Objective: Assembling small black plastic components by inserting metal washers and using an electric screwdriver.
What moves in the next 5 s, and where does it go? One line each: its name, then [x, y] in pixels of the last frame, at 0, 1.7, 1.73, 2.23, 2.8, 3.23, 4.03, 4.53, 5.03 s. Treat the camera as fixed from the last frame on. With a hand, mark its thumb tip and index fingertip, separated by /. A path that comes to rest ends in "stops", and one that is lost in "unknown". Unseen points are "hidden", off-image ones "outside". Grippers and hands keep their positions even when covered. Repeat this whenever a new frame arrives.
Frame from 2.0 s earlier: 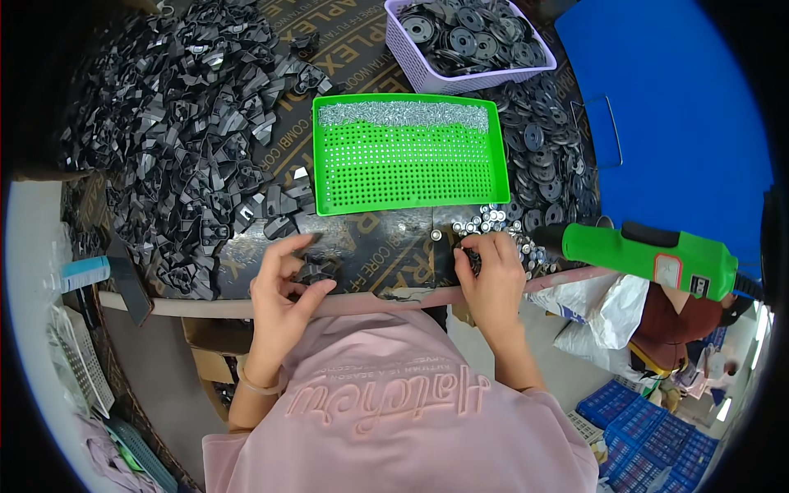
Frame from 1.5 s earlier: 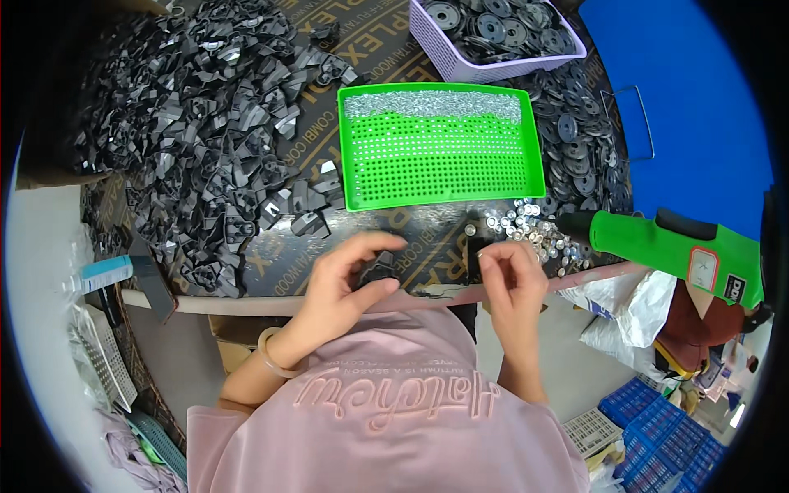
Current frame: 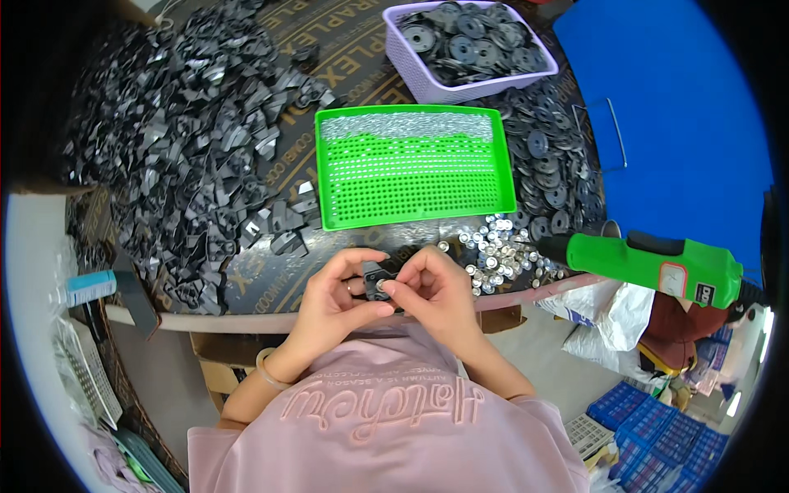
black plastic bracket: [377, 281] [377, 287] [377, 287] [383, 284] [384, 280] [382, 278] [322, 264] [328, 266] [328, 266]
small silver metal washer: [383, 285] [375, 284] [375, 284] [382, 282] hidden hidden hidden [334, 273] [334, 273]
black plastic disc: hidden [503, 302] [494, 305] [473, 276] [390, 292] [388, 289] [328, 271] stops
black plastic bracket: hidden hidden hidden hidden hidden hidden [275, 220] [275, 223] [291, 237]
left hand: [392, 309]/[385, 253] [378, 319]/[371, 250] [378, 319]/[372, 250] [385, 317]/[378, 251] [394, 318]/[385, 251] [395, 317]/[389, 253] [288, 231]/[292, 201] [280, 237]/[272, 200] [278, 243]/[283, 220]
right hand: [388, 283]/[404, 280] [511, 291]/[488, 281] [500, 293]/[481, 279] [473, 260]/[459, 258] [405, 272]/[410, 275] [401, 272]/[408, 272] [335, 262]/[342, 249] [449, 253]/[454, 242] [445, 257]/[445, 252]

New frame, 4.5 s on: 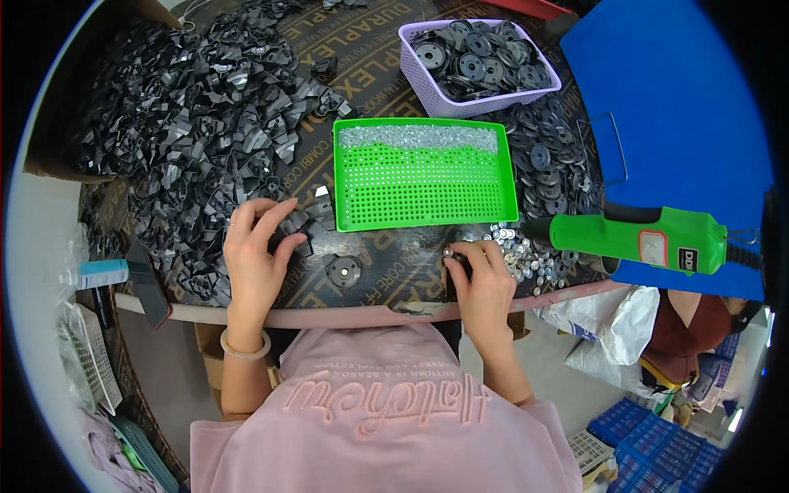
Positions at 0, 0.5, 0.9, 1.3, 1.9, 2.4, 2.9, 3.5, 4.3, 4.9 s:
black plastic bracket: [291, 223] [305, 237] [390, 278] [397, 284] [407, 287] [387, 282] [407, 284] [401, 285] [413, 286] [414, 280]
small silver metal washer: [449, 253] [445, 258] [399, 280] [402, 283] [407, 286] [388, 282] [406, 284] [402, 285] hidden hidden
black plastic disc: hidden hidden hidden hidden hidden hidden [569, 311] [492, 295] [423, 299] [414, 296]
left hand: [294, 237]/[289, 202] [293, 241]/[299, 220] [378, 277]/[385, 262] [387, 284]/[392, 271] [395, 287]/[409, 251] [387, 321]/[388, 246] [395, 318]/[406, 248] [396, 321]/[400, 247] [410, 331]/[420, 257] [413, 324]/[415, 252]
right hand: [454, 260]/[459, 250] [450, 263]/[450, 258] [407, 281]/[411, 274] [405, 283]/[420, 285] [483, 267]/[487, 269] [547, 179]/[552, 170] [563, 292]/[557, 300] [499, 288]/[486, 271] [423, 286]/[428, 272] [415, 284]/[426, 264]

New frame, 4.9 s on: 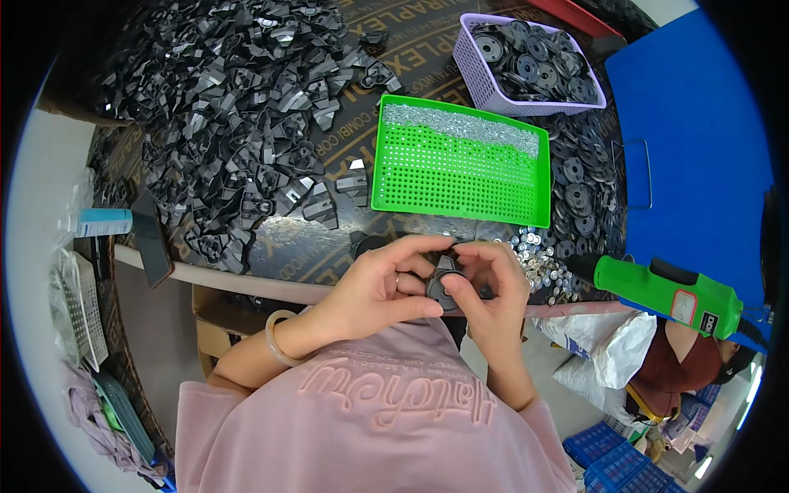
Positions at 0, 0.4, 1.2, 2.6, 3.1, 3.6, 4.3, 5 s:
black plastic bracket: [445, 271] [438, 250] [387, 252] stops
black plastic disc: [444, 287] [443, 259] [391, 261] stops
black plastic bracket: [319, 206] [318, 200] [343, 221] [433, 272] [422, 271] [439, 263] [440, 253] [456, 260]
small silver metal washer: hidden hidden hidden [436, 273] [426, 270] [445, 262] [448, 271] [457, 271]
black plastic disc: hidden hidden hidden hidden hidden [547, 297] [447, 269] [456, 272]
left hand: [435, 316]/[447, 242] [336, 208]/[317, 189] [327, 225]/[327, 204] [415, 276]/[430, 236] [405, 275]/[420, 234] [419, 296]/[431, 222] [429, 307]/[439, 230] [382, 246]/[386, 209]
right hand: [442, 275]/[456, 257] [445, 254]/[455, 247] [497, 250]/[507, 243] [546, 256]/[555, 250] [570, 219]/[577, 215] [552, 306]/[551, 305] [460, 300]/[454, 286] [460, 271]/[467, 255]

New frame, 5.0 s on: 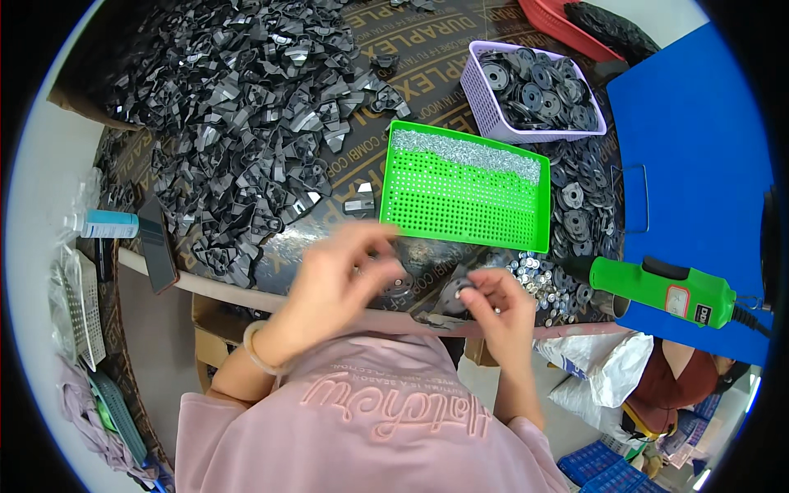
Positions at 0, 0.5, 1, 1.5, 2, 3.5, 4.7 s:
black plastic bracket: [457, 283] [428, 276] stops
small silver metal washer: [459, 293] [444, 289] [429, 286] stops
black plastic disc: [457, 295] [430, 287] stops
black plastic bracket: [360, 201] [358, 202] [339, 222] [335, 232] [374, 276] [450, 285] [438, 311]
small silver metal washer: hidden hidden hidden hidden [491, 302] [485, 299] [434, 315]
left hand: [387, 267]/[393, 232] [358, 223]/[355, 182] [352, 238]/[341, 212] [358, 254]/[344, 228] [383, 305]/[379, 276] [455, 310]/[458, 268] [445, 332]/[457, 293]
right hand: [461, 293]/[468, 278] [437, 285]/[444, 268] [508, 284]/[516, 277] [526, 308]/[534, 299] [498, 302]/[507, 295] [488, 300]/[501, 298] [573, 294]/[586, 284]

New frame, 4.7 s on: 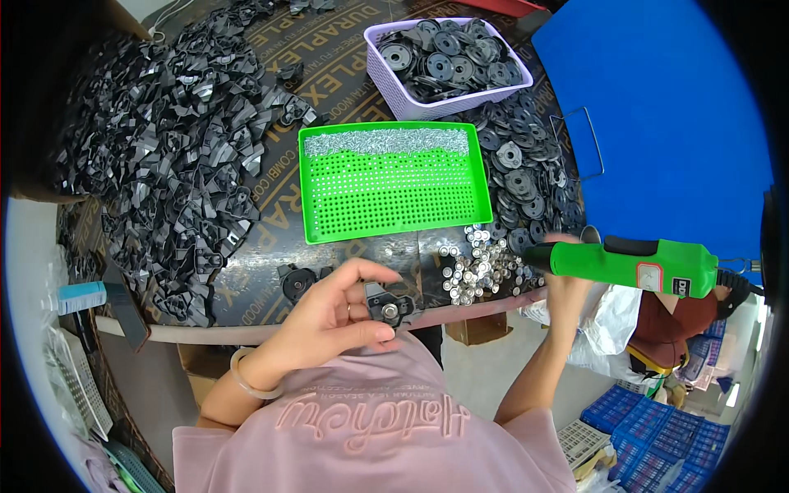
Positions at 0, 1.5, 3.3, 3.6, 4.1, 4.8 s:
black plastic bracket: [388, 308] [366, 280] stops
small silver metal washer: [390, 312] [374, 294] [366, 282] stops
black plastic bracket: hidden hidden [254, 247] [360, 284] [385, 288] [375, 287]
small silver metal washer: hidden hidden hidden [428, 285] [394, 291] [376, 288]
left hand: [392, 329]/[397, 287] [391, 321]/[383, 260] [251, 244]/[242, 225] [354, 307]/[362, 244] [381, 311]/[389, 250] [367, 314]/[368, 249]
right hand: [533, 255]/[545, 241] [397, 279]/[410, 275] [448, 262]/[453, 257] [430, 283]/[432, 283] [398, 290]/[410, 284] [516, 160]/[527, 145]

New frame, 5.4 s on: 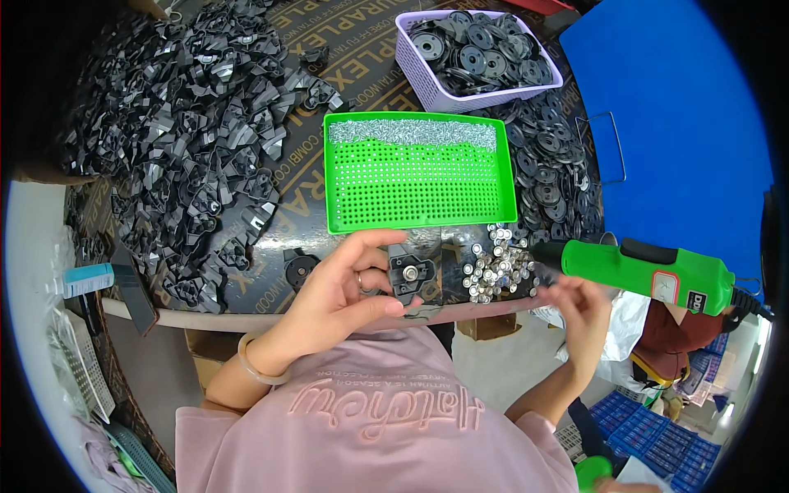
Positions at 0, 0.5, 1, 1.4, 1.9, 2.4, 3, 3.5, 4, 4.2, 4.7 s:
black plastic bracket: [409, 272] [421, 272] [420, 274] [411, 303] [433, 275] [420, 273] [420, 273] [420, 273] hidden hidden hidden
small silver metal washer: [411, 272] [433, 289] [431, 290] [414, 318] [437, 284] [422, 282] [422, 282] [422, 282] hidden hidden hidden
black plastic disc: [546, 283] [433, 288] [430, 289] [414, 316] [435, 284] [422, 282] [422, 282] [422, 282] hidden hidden hidden
black plastic bracket: hidden [234, 255] [234, 255] [234, 255] [229, 254] [213, 253] [324, 282] [363, 275] [390, 287] [389, 297] [400, 302]
small silver metal washer: hidden hidden hidden hidden hidden hidden hidden [491, 273] [431, 286] [399, 292] [403, 301]
left hand: [398, 306]/[403, 234] [414, 317]/[423, 246] [416, 316]/[426, 251] [408, 325]/[415, 274] [234, 264]/[216, 241] [227, 250]/[208, 247] [342, 290]/[330, 256] [358, 273]/[359, 261] [384, 281]/[385, 272] [384, 283]/[386, 276] [387, 286]/[395, 284]
right hand: [550, 293]/[555, 282] [443, 309]/[442, 300] [443, 313]/[437, 301] [429, 320]/[437, 298] [447, 282]/[452, 268] [480, 269]/[488, 260] [479, 261]/[489, 258] [491, 277]/[499, 273] [405, 308]/[405, 290] [406, 313]/[403, 294] [439, 321]/[432, 300]

